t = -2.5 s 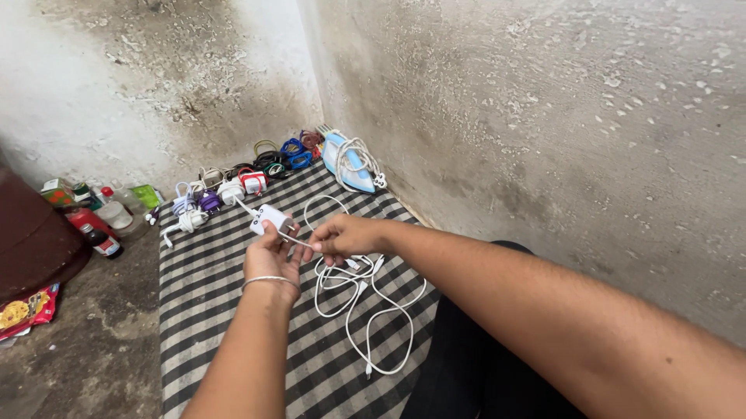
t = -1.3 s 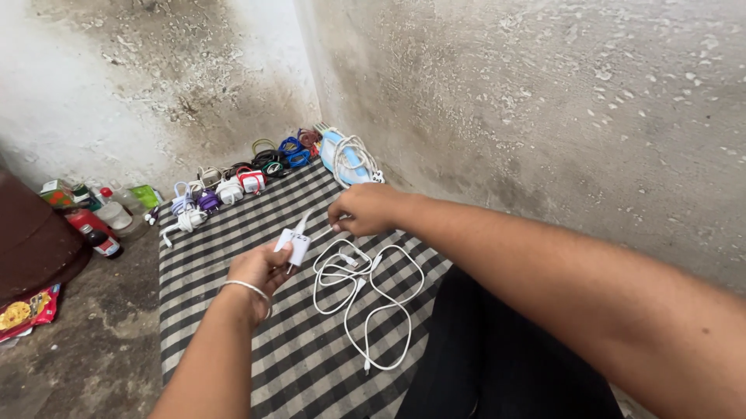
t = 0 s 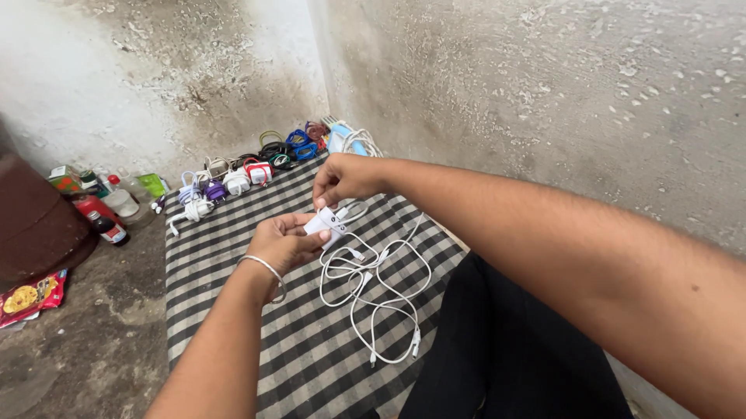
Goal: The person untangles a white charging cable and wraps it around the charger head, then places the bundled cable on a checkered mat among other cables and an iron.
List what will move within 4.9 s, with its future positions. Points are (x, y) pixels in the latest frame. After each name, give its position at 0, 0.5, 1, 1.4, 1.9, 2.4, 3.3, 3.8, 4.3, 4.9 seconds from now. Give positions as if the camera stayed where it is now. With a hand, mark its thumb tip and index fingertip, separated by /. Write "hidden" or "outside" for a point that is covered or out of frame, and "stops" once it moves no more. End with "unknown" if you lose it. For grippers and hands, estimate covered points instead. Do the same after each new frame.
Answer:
white charger with attached cable: (325, 226) (322, 220) (293, 204) (298, 222) (319, 232) (323, 224) (289, 214) (315, 240) (323, 234) (292, 218)
left hand: (328, 236)/(324, 222) (318, 227)/(320, 212) (291, 204)/(289, 199) (299, 225)/(293, 221) (322, 231)/(318, 222) (324, 231)/(321, 212) (288, 214)/(279, 212) (314, 243)/(312, 233) (315, 241)/(313, 223) (286, 220)/(279, 217)
right hand: (319, 210)/(316, 210) (322, 202)/(319, 204) (329, 219)/(324, 221) (325, 224)/(323, 217) (319, 219)/(313, 214) (320, 197)/(312, 194) (318, 236)/(320, 233) (321, 217)/(315, 217) (321, 213)/(312, 215) (321, 244)/(318, 241)

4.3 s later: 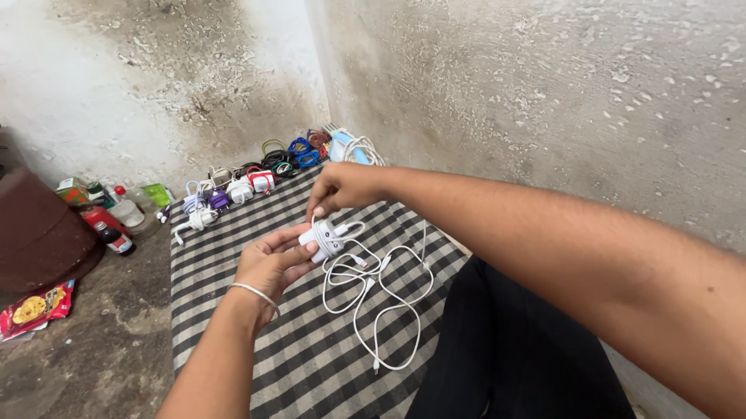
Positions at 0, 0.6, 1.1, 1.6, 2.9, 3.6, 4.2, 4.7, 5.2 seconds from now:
white charger with attached cable: (322, 240) (291, 224) (322, 252) (333, 241) (329, 255) (334, 249) (309, 250) (315, 249) (317, 245)
left hand: (314, 247)/(312, 229) (285, 226)/(278, 223) (319, 249)/(316, 241) (323, 247)/(306, 208) (327, 257)/(325, 241) (328, 245)/(330, 233) (300, 247)/(298, 238) (295, 240)/(299, 243) (303, 241)/(307, 237)
right hand: (319, 218)/(310, 221) (319, 249)/(317, 246) (328, 229)/(323, 229) (329, 216)/(319, 215) (326, 238)/(322, 231) (330, 223)/(329, 221) (319, 249)/(323, 217) (320, 250)/(310, 233) (335, 253)/(309, 230)

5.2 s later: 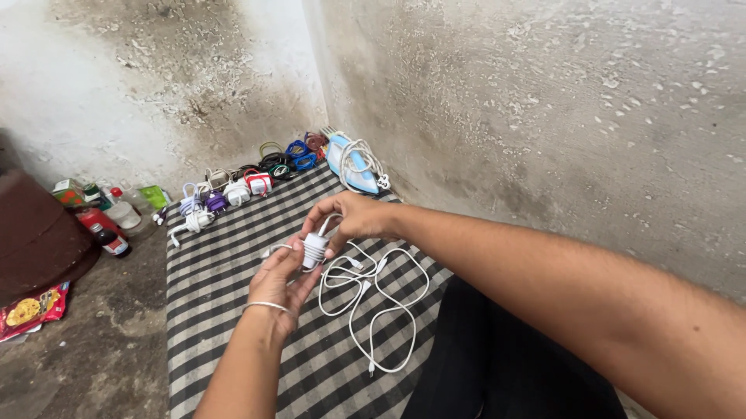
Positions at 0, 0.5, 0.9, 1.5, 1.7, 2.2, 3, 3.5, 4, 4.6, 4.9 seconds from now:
white charger with attached cable: (312, 249) (299, 244) (292, 246) (278, 237) (279, 238) (286, 235) (310, 245) (282, 243) (279, 241) (281, 222) (274, 234)
left hand: (298, 245)/(302, 241) (316, 252)/(285, 225) (312, 253)/(293, 236) (270, 242)/(250, 241) (272, 243)/(258, 236) (279, 241)/(267, 229) (313, 250)/(302, 230) (304, 240)/(288, 224) (271, 239)/(266, 242) (280, 243)/(262, 233) (282, 248)/(271, 237)
right hand: (331, 256)/(304, 234) (303, 243)/(298, 224) (297, 249)/(295, 243) (311, 214)/(315, 216) (315, 223)/(315, 218) (323, 220)/(320, 216) (300, 222)/(307, 207) (287, 240)/(275, 235) (285, 262)/(277, 226) (288, 236)/(282, 199) (283, 246)/(267, 207)

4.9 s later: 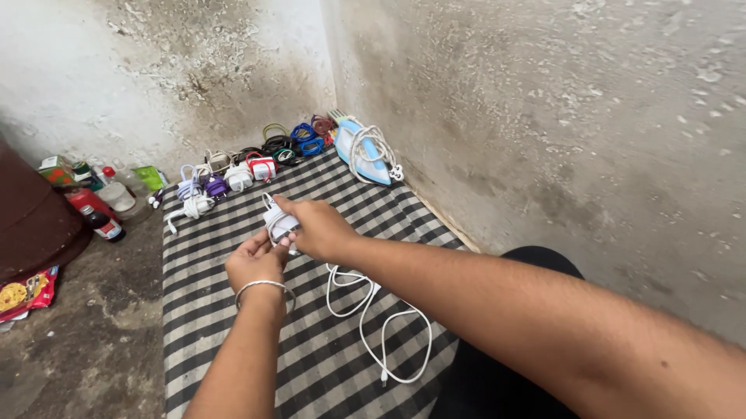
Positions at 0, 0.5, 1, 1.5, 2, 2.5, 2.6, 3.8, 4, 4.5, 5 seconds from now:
white charger with attached cable: (280, 223) (259, 221) (244, 219) (245, 191) (244, 182) stops
left hand: (287, 239)/(276, 226) (263, 233)/(248, 226) (245, 226)/(233, 221) (242, 197)/(232, 191) (245, 185)/(225, 181) (245, 182)/(230, 182) (244, 186)/(227, 181) (249, 185)/(228, 185) (245, 191)/(242, 193) (245, 194)/(227, 175) (248, 196)/(239, 187)
right hand: (289, 237)/(273, 194) (270, 231)/(251, 195) (252, 222)/(237, 195) (247, 196)/(243, 171) (248, 185)/(253, 170) (245, 185)/(250, 168) (245, 189)/(251, 167) (242, 178)/(255, 172) (245, 177)/(258, 174) stops

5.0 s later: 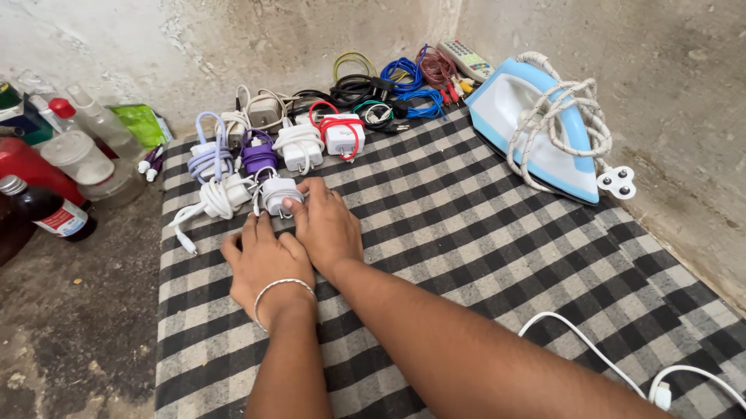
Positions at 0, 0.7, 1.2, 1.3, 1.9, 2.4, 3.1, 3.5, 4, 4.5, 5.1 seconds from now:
white charger with attached cable: (280, 196) (275, 196) (232, 263) stops
left hand: (280, 236)/(263, 214) (278, 238)/(276, 232) (279, 237)/(263, 236) (277, 240)/(269, 241) (293, 279)/(294, 262) (355, 370)/(339, 295) outside/(384, 399) outside outside outside outside
right hand: (284, 199)/(302, 192) (291, 218)/(296, 185) (302, 229)/(303, 219) (300, 230)/(297, 224) (303, 263)/(304, 261) (350, 355)/(344, 297) outside/(386, 405) outside outside outside outside

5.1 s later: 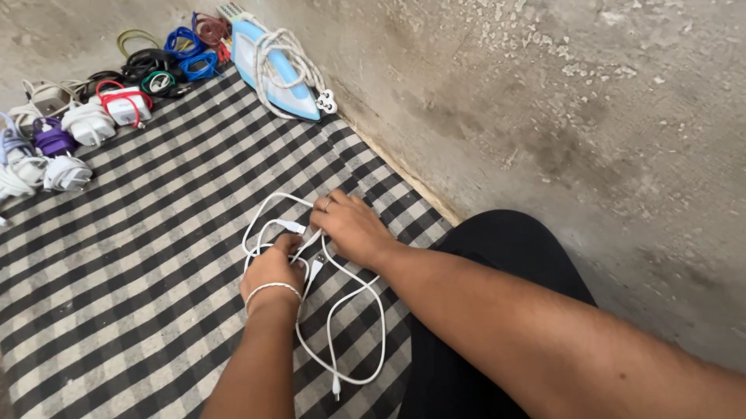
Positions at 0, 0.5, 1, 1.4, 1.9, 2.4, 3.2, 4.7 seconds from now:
loose white USB cable: (312, 268) (314, 267) (312, 271) (311, 261) (301, 260) (295, 263) (278, 266) (272, 277)
left hand: (300, 265)/(298, 241) (331, 282)/(312, 266) (293, 288)/(305, 267) (289, 297)/(316, 267) (284, 315)/(308, 271) (250, 327)/(263, 316) (229, 277)/(233, 271) (210, 269)/(219, 268)
right hand: (335, 239)/(315, 230) (326, 255)/(329, 240) (327, 252)/(326, 238) (351, 227)/(334, 219) (337, 247)/(330, 246) (344, 247)/(329, 240) (255, 271)/(259, 263) (220, 258)/(235, 245)

